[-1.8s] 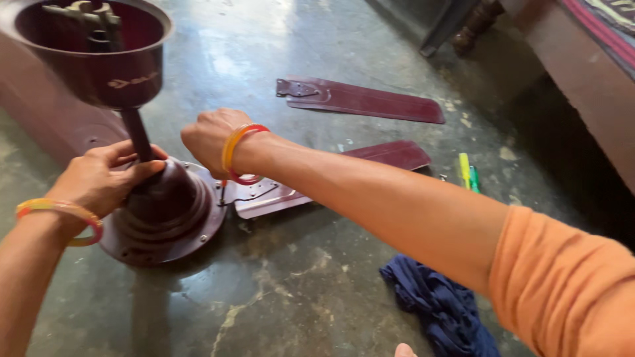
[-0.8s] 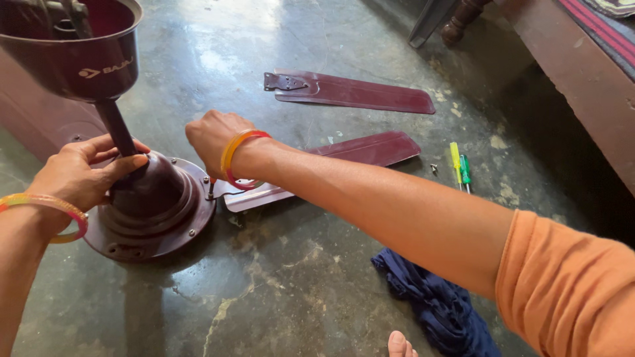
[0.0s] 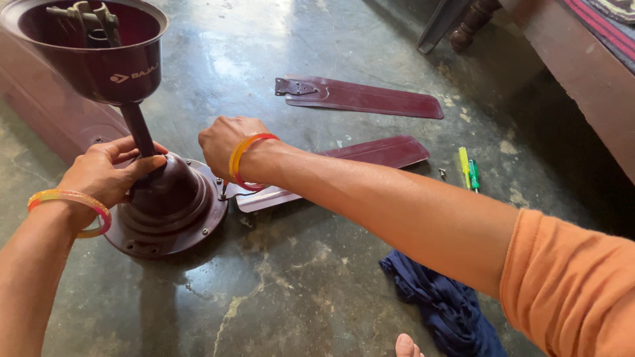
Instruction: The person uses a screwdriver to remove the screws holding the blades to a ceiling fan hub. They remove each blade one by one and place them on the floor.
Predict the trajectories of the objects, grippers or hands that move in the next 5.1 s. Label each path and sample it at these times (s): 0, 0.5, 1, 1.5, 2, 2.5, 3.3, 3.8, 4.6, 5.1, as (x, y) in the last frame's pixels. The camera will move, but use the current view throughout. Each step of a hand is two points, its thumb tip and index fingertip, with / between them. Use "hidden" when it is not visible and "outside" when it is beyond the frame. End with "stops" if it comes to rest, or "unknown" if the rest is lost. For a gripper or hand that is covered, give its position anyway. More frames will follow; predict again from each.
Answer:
black and orange screwdriver: (225, 182) (222, 184) (221, 186) (221, 183) (222, 184) (222, 185) (223, 155) (216, 149) (249, 280) (249, 280)
left hand: (163, 162)/(165, 155) (161, 161)/(163, 156) (161, 162)/(162, 154) (160, 159)/(163, 152) (161, 159)/(163, 151) (161, 159)/(163, 152) (166, 155)/(163, 145) (163, 149)/(162, 142) (176, 147)/(160, 135) (166, 162)/(156, 149)
right hand: (227, 163)/(227, 159) (205, 169)/(225, 161) (219, 159)/(215, 157) (221, 160)/(213, 151) (217, 156)/(212, 154) (222, 157)/(218, 156) (250, 143)/(252, 144) (243, 131)/(245, 134) (220, 182)/(235, 180) (226, 190)/(226, 191)

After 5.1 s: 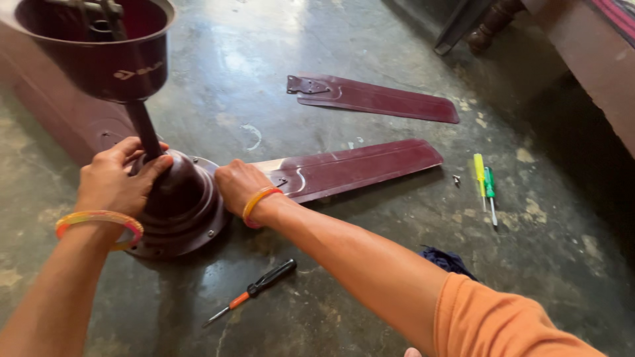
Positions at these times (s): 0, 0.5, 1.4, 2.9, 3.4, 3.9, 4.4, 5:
left hand: (170, 160)/(160, 146) (170, 161)/(161, 148) (172, 162)/(162, 148) (178, 165)/(151, 148) (173, 159)/(152, 151) (141, 141)/(107, 125) (268, 162)/(273, 167) (395, 160)/(402, 172)
right hand: (231, 188)/(230, 189) (228, 185)/(228, 186) (226, 183)/(227, 184) (230, 188)/(227, 188) (226, 183)/(232, 182) (239, 156)/(234, 155) (468, 130)/(464, 127) (470, 176)/(469, 177)

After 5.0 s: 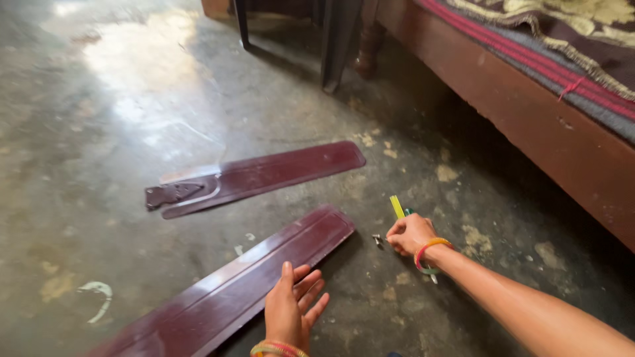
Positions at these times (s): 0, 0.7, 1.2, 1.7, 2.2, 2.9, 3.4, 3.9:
black and orange screwdriver: outside outside outside outside (123, 325) (79, 335) (70, 342) (69, 344)
small metal screw: (388, 239) (373, 254) (373, 254) hidden hidden hidden hidden hidden
left hand: (284, 269)/(306, 272) (294, 251)/(318, 253) outside/(109, 341) outside outside outside outside outside
right hand: (390, 240)/(390, 240) (383, 235)/(382, 236) (252, 343)/(250, 340) outside outside outside outside outside

